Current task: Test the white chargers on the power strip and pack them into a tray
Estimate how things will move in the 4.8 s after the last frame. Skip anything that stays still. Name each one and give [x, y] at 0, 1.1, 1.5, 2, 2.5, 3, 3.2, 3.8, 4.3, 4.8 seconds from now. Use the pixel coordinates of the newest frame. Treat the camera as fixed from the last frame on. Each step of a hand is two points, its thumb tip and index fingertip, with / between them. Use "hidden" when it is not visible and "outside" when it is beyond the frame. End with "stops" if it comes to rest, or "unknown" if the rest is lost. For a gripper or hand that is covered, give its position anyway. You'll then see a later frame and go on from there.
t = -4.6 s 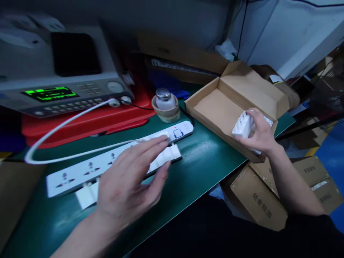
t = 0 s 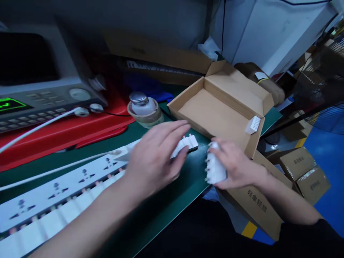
white test cable: [16, 140] [16, 140] [16, 140] [16, 140] [16, 140] [16, 140] [16, 140] [16, 140] [16, 140] outside
bunch of white chargers: [216, 166] [205, 174] [203, 170] [187, 181] [164, 198] [141, 199] hidden hidden hidden hidden
bunch of white chargers: [253, 125] [241, 134] [145, 223] outside hidden outside hidden hidden hidden hidden
pair of white chargers: hidden hidden hidden hidden hidden [107, 231] [83, 253] [68, 187] [73, 187] [59, 188]
pair of white chargers: hidden hidden hidden hidden hidden [156, 193] [139, 195] [62, 184] [75, 181] [56, 186]
right hand: [213, 179]/[209, 148] [201, 178]/[197, 164] [205, 178]/[195, 165] unknown

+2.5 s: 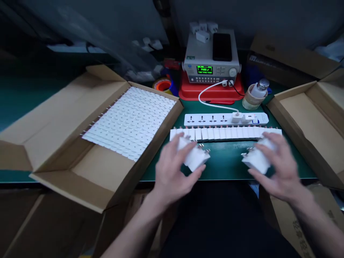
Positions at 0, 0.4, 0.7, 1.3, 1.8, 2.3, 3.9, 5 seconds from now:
white test cable: [200, 98] [200, 98] [200, 98] [200, 98] [200, 98] [199, 95] [216, 93] [180, 58]
bunch of white chargers: [259, 156] [233, 149] hidden hidden hidden hidden hidden hidden
bunch of white chargers: [193, 154] [208, 150] hidden hidden hidden hidden hidden hidden
pair of white chargers: hidden [202, 154] [197, 155] [200, 120] [200, 121] [194, 119] stops
pair of white chargers: hidden [244, 151] [247, 143] [213, 116] [214, 118] [219, 115] hidden hidden
pair of white chargers: [243, 119] [243, 119] [243, 119] hidden hidden hidden [247, 117] [119, 164]
left hand: [197, 162]/[193, 142] [206, 157]/[204, 147] [191, 159]/[195, 148] [198, 117]/[202, 113] [197, 118]/[201, 116] [186, 117]/[196, 112] [245, 122]/[248, 113] [124, 162]/[127, 159]
right hand: [246, 169]/[250, 149] [238, 156]/[241, 145] [245, 151]/[244, 139] [216, 115]/[212, 118] [220, 116]/[214, 114] [238, 113]/[235, 114] [253, 110]/[251, 110] [183, 115]/[187, 117]

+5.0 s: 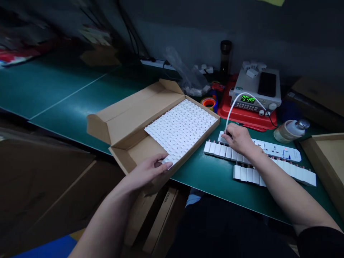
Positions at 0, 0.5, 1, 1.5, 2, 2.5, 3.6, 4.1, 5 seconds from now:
white test cable: [239, 95] [234, 96] [238, 93] [243, 94] [243, 93] [238, 94] [250, 96] [252, 96] [256, 100]
pair of white chargers: [225, 138] [222, 139] [265, 157] [265, 157] [265, 157] [250, 141] hidden hidden hidden
pair of white chargers: [260, 178] [260, 178] [259, 178] [276, 185] [269, 144] [272, 149] hidden hidden hidden
pair of white chargers: [240, 173] [240, 173] [240, 173] [240, 173] [240, 173] [240, 173] [240, 173] [240, 173] [232, 135]
left hand: [173, 161]/[169, 158] [225, 141]/[228, 129] [225, 134]/[225, 135] [236, 138]/[238, 137] [235, 138]/[237, 139] [222, 138]/[225, 136] unknown
right hand: [223, 135]/[226, 137] [240, 144]/[239, 138] [252, 181]/[257, 172] [277, 191]/[279, 181] [269, 149]/[264, 147] [279, 153]/[271, 144] [248, 142]/[249, 144] [252, 141]/[252, 142] [262, 144]/[261, 146]

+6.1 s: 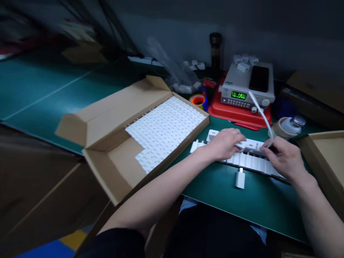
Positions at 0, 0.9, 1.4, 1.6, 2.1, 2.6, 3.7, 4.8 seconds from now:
white test cable: [255, 101] [259, 103] [293, 85] [254, 112] [258, 110] [259, 110] [261, 110] [223, 87]
pair of white chargers: hidden [196, 148] [202, 148] [201, 150] [229, 136] [249, 144] hidden hidden
right hand: [262, 146]/[263, 149] [260, 147]/[260, 147] [278, 145]/[279, 146] [277, 147]/[278, 151] [277, 148]/[277, 151] [277, 148]/[278, 151] [279, 150]/[277, 150] [209, 132]/[212, 135]

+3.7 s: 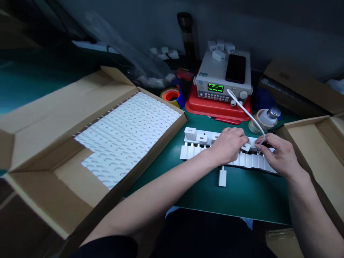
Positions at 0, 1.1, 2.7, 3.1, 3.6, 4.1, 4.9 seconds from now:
white test cable: [239, 104] [193, 79] [199, 78] [201, 79] [194, 81] [194, 81] [202, 83]
pair of white chargers: [196, 135] hidden hidden hidden [196, 137] [196, 141] [191, 144]
pair of white chargers: hidden hidden [291, 162] [241, 139] [247, 143] [246, 143] hidden
right hand: [258, 144]/[257, 145] [184, 133]/[187, 135] [281, 167]/[289, 157] [248, 144]/[240, 143] [246, 146]/[243, 142] [239, 148]/[236, 131] [212, 141]/[214, 143]

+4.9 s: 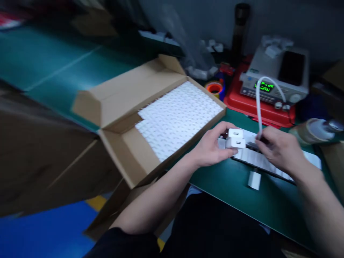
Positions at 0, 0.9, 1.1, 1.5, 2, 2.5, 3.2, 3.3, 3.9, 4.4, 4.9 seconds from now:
white test cable: [259, 82] [264, 81] [314, 71] [271, 88] [271, 89] [276, 95] [276, 104] [277, 104] [278, 104] [278, 105] [337, 88]
pair of white chargers: hidden [222, 146] [222, 145] [224, 144] [241, 135] [246, 136] [243, 137] [243, 138] [240, 136] [237, 134] [247, 137]
left hand: [234, 152]/[237, 133] [171, 135]/[168, 119] [224, 157]/[225, 139] [219, 148]/[224, 140] [237, 134]/[242, 134] [243, 132]/[244, 136] [242, 136]/[249, 135] [241, 136]/[247, 135] [239, 134]/[244, 131] [234, 132]/[239, 129] [239, 140]/[251, 125]
right hand: [257, 141]/[257, 143] [260, 139]/[258, 141] [276, 140]/[274, 140] [275, 146]/[274, 148] [275, 146]/[274, 148] [281, 146]/[279, 148] [288, 151]/[287, 153] [288, 151]/[286, 153] [288, 151]/[286, 153] [289, 152]/[286, 154] [309, 153]/[307, 153]

